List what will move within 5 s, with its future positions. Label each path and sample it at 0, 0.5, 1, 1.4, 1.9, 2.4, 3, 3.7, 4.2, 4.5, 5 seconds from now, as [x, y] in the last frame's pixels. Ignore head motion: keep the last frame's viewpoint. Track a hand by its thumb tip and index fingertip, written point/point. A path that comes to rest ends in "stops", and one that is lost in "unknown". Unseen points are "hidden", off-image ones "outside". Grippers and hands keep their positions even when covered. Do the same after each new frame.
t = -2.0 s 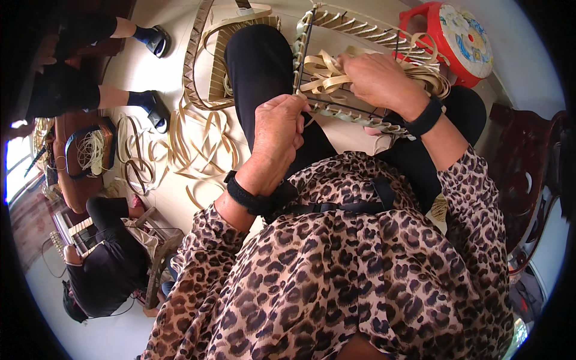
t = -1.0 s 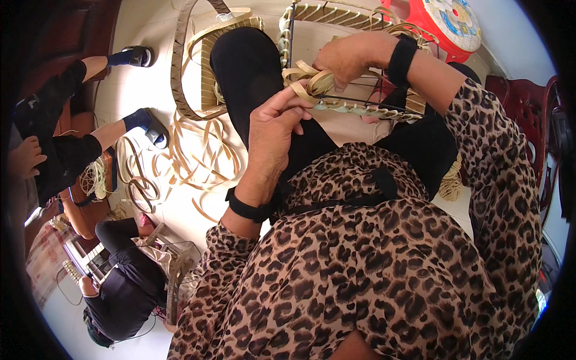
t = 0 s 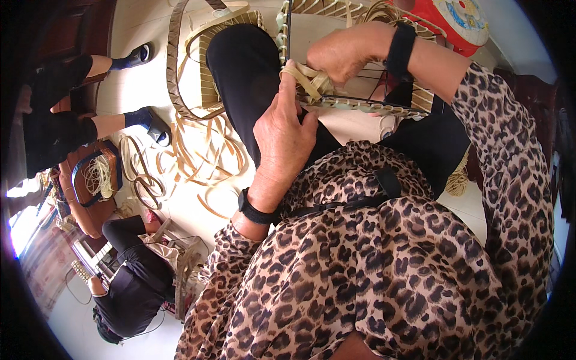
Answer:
bundle of tan weaving strips: [320, 83] [334, 80] [321, 77] [319, 67] [325, 72] [342, 71] [323, 65] [339, 44] [350, 42] [352, 50] [355, 72]
left hand: [313, 106]/[296, 57] [313, 105]/[276, 66] [313, 99]/[282, 63] [311, 87]/[290, 58] [313, 93]/[299, 59] [322, 101]/[290, 54] [314, 93]/[278, 54] [298, 64]/[312, 47] [291, 76]/[293, 64] [303, 79]/[300, 64] [308, 68]/[309, 87]
right hand: [345, 78]/[332, 68] [331, 87]/[328, 74] [353, 79]/[333, 62] [337, 68]/[336, 57] [339, 78]/[342, 68] [329, 80]/[329, 80] [350, 67]/[346, 59] [318, 63]/[316, 45] [333, 48]/[330, 43] [342, 68]/[329, 50] [351, 101]/[335, 79]

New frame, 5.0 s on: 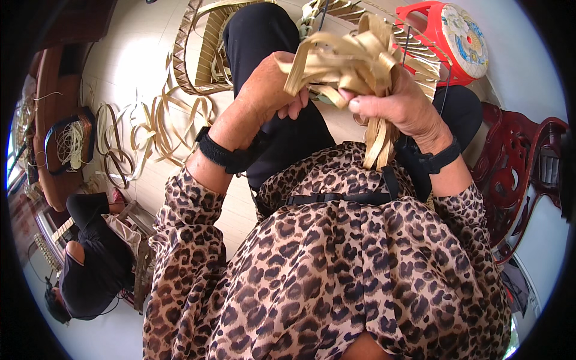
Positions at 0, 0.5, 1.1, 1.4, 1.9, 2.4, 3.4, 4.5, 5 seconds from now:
bundle of tan weaving strips: [369, 72] [366, 59] [323, 62] [335, 60] [350, 79] [347, 83] [370, 53] [439, 72] [366, 40]
partly woven rectangular wire basket frame: [369, 61] [372, 59] [369, 50] [369, 49] [365, 48] [370, 45] [371, 33] [369, 57] [372, 66]
left hand: [320, 59]/[316, 79] [316, 60]/[313, 75] [317, 52]/[313, 71] [318, 57]/[311, 77] [309, 56]/[313, 69] [313, 61]/[310, 69] [301, 65]/[307, 53] [302, 72]/[302, 67] [294, 70]/[298, 69]
right hand: [360, 100]/[346, 76] [347, 74]/[340, 51] [313, 79]/[318, 63] [320, 78]/[312, 69] [335, 38]/[336, 42] [336, 36]/[336, 40] [349, 52]/[349, 65] [484, 40]/[467, 35] [404, 21]/[398, 21]

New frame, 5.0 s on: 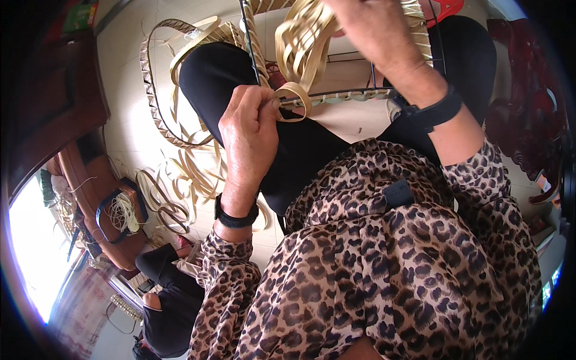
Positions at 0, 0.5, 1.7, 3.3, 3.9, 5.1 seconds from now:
bundle of tan weaving strips: [308, 36] [314, 29] [368, 26] [308, 102] [311, 105] [322, 51]
left hand: [274, 93]/[276, 90] [282, 98]/[280, 97] [285, 86]/[283, 83] [281, 93]/[280, 93] [296, 82]/[300, 87] [301, 72]/[303, 78]
right hand: outside [292, 28]/[309, 42] [331, 68]/[325, 69] [304, 89]/[303, 86] [311, 83]/[306, 77] [326, 88]/[317, 100]

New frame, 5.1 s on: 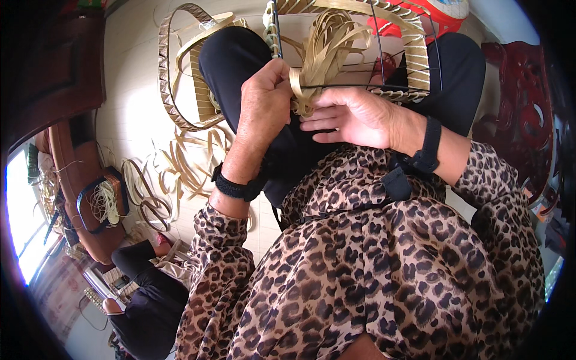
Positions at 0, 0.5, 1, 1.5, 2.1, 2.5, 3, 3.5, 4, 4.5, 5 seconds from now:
bundle of tan weaving strips: [324, 54] [321, 54] [319, 95] [349, 106] [328, 97] [351, 128] [401, 77] [410, 16] [403, 35] [423, 70] [412, 54]
partly woven rectangular wire basket frame: [351, 49] [352, 50] [343, 47] [342, 43] [341, 43] [336, 44] [335, 42] [335, 40] [330, 44] [323, 44] [328, 46]
left hand: [298, 71]/[300, 78] [303, 76]/[304, 81] [296, 69]/[296, 66] [292, 63]/[290, 59] [299, 62]/[296, 57] [300, 61]/[299, 53] [301, 54]/[300, 54] [300, 62]/[293, 63] [303, 58]/[300, 53] [281, 91]/[292, 67] [298, 85]/[297, 75]
right hand: [324, 89]/[312, 101] [304, 103]/[309, 109] [350, 134]/[358, 141] [417, 142]/[424, 140] [324, 111]/[336, 84] [360, 146]/[355, 139] [441, 91]/[430, 65] outside outside [415, 77]/[394, 37] [411, 17]/[382, 13]

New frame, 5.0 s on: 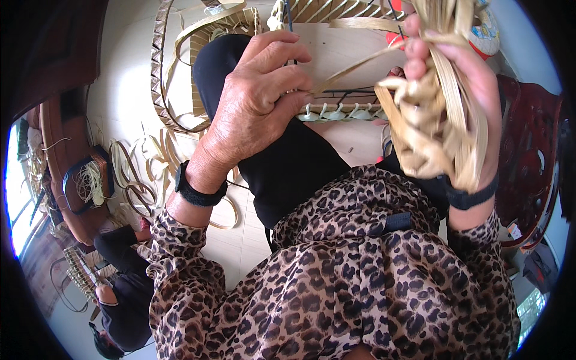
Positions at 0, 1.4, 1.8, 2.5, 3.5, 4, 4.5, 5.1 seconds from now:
bundle of tan weaving strips: [439, 85] [450, 108] [434, 80] [402, 61] [344, 39] [336, 40] [316, 26] [318, 2]
partly woven rectangular wire basket frame: [351, 56] [362, 61] [356, 61] [355, 60] [354, 58] [360, 65] [362, 53] [364, 46]
left hand: [311, 91]/[312, 80] [312, 90]/[319, 86] [314, 90]/[319, 86] [301, 82]/[313, 75] [300, 70]/[310, 63] [317, 78]/[322, 74] [315, 65]/[324, 57] [308, 65]/[315, 59]
right hand: [448, 49]/[418, 36] [466, 84]/[435, 61] [445, 56]/[421, 39] [394, 39]/[376, 37] outside [330, 45]/[329, 50] [323, 20]/[313, 26] [327, 9]/[334, 13]

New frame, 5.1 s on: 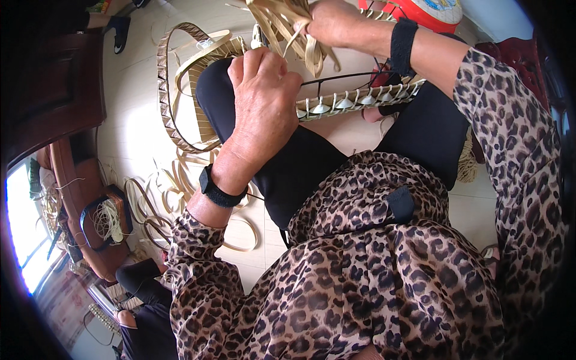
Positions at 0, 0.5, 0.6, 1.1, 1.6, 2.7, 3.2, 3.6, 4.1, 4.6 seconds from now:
bundle of tan weaving strips: [292, 22] [294, 40] [296, 44] [300, 57] [292, 49] [290, 51] [305, 54] [307, 63] [314, 93] [315, 110]
left hand: [294, 85]/[299, 78] [297, 84]/[303, 73] [298, 85]/[300, 72] [307, 89]/[279, 102] [300, 82]/[303, 96] [298, 75]/[321, 85] [300, 79]/[319, 94] [316, 96]/[337, 114] [320, 134]/[305, 97] [318, 140]/[326, 118]
right hand: [302, 27]/[310, 29] [302, 66]/[300, 75] [301, 62]/[297, 75] [284, 67]/[283, 82] [290, 67]/[307, 85] [298, 53]/[330, 61] [333, 80]/[359, 99] [320, 77]/[324, 98] [332, 113]/[332, 130] [339, 122]/[356, 157]

